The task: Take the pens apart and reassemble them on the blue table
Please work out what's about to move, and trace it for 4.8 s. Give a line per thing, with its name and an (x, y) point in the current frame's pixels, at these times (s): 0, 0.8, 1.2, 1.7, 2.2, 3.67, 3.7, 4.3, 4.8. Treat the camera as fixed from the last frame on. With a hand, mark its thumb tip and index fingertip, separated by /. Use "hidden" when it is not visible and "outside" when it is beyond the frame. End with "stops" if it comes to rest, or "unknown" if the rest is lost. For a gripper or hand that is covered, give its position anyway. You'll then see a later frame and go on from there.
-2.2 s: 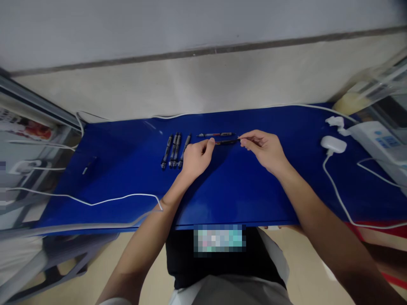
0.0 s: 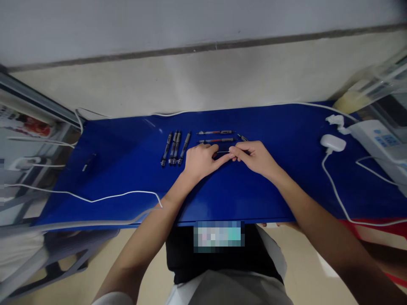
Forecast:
black gel pen: (211, 152) (212, 149) (212, 148) (214, 150) (226, 152) (224, 151) (224, 151) (227, 150) (224, 136)
dark pen grip section with tip: (243, 137) (246, 138) (248, 136) (239, 143) (236, 150) hidden hidden hidden hidden
left hand: (233, 155)/(214, 159) (226, 144)/(211, 156) (225, 143)/(211, 156) (226, 145)/(211, 159) (232, 157)/(229, 147) (230, 153)/(225, 154) (229, 152)/(224, 154) (232, 156)/(227, 152) (225, 139)/(226, 141)
right hand: (229, 149)/(233, 161) (245, 139)/(245, 139) (242, 137)/(243, 135) (237, 143)/(241, 143) (231, 147)/(236, 158) (232, 146)/(238, 156) (231, 147)/(236, 154) (233, 145)/(246, 157) (228, 153)/(223, 143)

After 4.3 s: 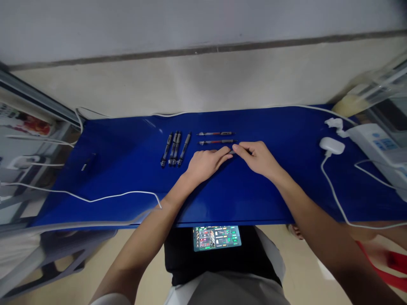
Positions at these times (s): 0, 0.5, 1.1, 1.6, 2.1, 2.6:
black gel pen: (228, 152) (225, 138) (248, 150) (272, 138) (269, 142) (268, 142)
dark pen grip section with tip: hidden hidden (241, 168) (251, 152) stops
left hand: (232, 158)/(227, 154) (225, 141)/(227, 143) (241, 161)/(240, 155) (205, 254)/(209, 246) (201, 248)/(205, 232) (200, 247)/(204, 231)
right hand: (233, 147)/(246, 159) (228, 154)/(223, 144) (255, 127)/(251, 136) (302, 110)/(287, 137) (294, 112)/(287, 137) (295, 113)/(286, 138)

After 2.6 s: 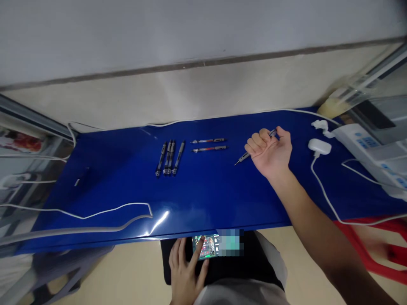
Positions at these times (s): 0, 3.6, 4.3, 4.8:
left hand: (199, 257)/(203, 240) (197, 261)/(200, 251) (196, 261)/(200, 249) (196, 260)/(196, 243)

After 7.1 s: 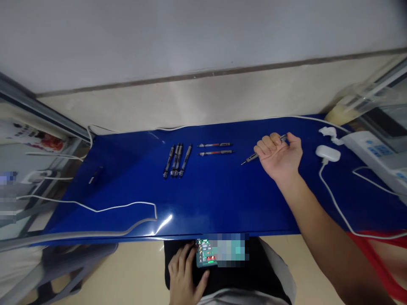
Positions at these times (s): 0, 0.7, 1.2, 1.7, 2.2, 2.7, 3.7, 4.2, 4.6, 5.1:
black gel pen: (265, 149) (264, 150) (267, 149) (266, 149) (266, 150) (261, 150) (213, 148) (213, 155) hidden hidden
dark pen grip section with tip: (249, 159) (249, 159) (251, 158) (249, 159) (250, 159) (246, 160) (201, 138) (212, 143) hidden hidden
left hand: (201, 267)/(195, 248) (198, 262)/(197, 242) (197, 261)/(194, 242) (194, 263)/(192, 242) (210, 258)/(198, 240) (205, 278)/(212, 273) (210, 140)/(212, 139) (216, 142)/(218, 149) (197, 142)/(195, 148) (191, 141)/(187, 138)
right hand: (286, 133)/(283, 147) (290, 128)/(285, 147) (292, 127)/(285, 147) (291, 127)/(285, 147) (292, 127)/(285, 147) (282, 125)/(277, 143) (227, 163)/(221, 159) (217, 182)/(209, 174) (231, 158)/(225, 147) (234, 155)/(231, 156)

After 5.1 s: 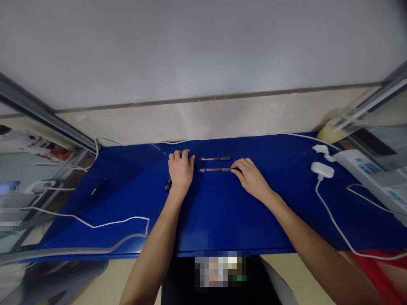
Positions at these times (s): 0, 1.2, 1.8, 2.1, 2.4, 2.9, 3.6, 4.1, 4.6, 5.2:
gel pen with red refill: (216, 169) (225, 172) (225, 168) (225, 169) (223, 169) (215, 165) (218, 171) (216, 166) stops
dark pen grip section with tip: (227, 169) (232, 172) (233, 168) (233, 169) (236, 167) (248, 161) hidden hidden hidden (235, 166)
left hand: (193, 156)/(190, 152) (224, 175)/(224, 173) (222, 173)/(224, 169) (223, 174)/(223, 172) (225, 173)/(223, 171) (219, 168)/(219, 169) (225, 174)/(223, 170) (215, 164)/(212, 173) (213, 162)/(204, 176) (210, 163)/(203, 177)
right hand: (234, 169)/(231, 171) (231, 168)/(233, 178) (234, 168)/(230, 159) (233, 168)/(228, 162) (233, 169)/(230, 167) (244, 163)/(244, 162) (236, 166)/(237, 175) (239, 165)/(236, 166) (237, 167)/(235, 167) (240, 164)/(240, 176)

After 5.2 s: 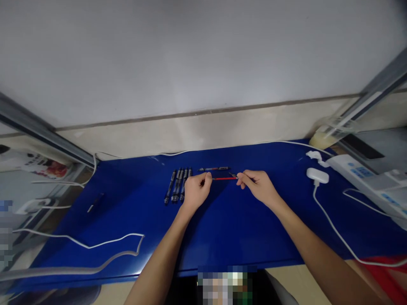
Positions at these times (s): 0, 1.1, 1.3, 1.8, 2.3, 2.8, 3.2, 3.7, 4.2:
dark pen grip section with tip: (234, 175) (234, 175) (234, 175) (234, 175) (234, 175) (234, 175) (236, 176) (242, 170) (234, 177)
left hand: (209, 173)/(202, 188) (208, 172)/(203, 187) (209, 173)/(203, 188) (208, 172)/(203, 188) (211, 174)/(207, 188) (226, 185)/(217, 190) (221, 179)/(214, 186) (221, 179)/(213, 187) (226, 184)/(217, 187)
right hand: (238, 174)/(238, 185) (235, 178)/(235, 177) (237, 175)/(239, 185) (235, 178)/(235, 178) (236, 176)/(236, 176) (232, 180)/(231, 186) (237, 179)/(238, 178) (242, 170)/(241, 168) (233, 179)/(232, 175)

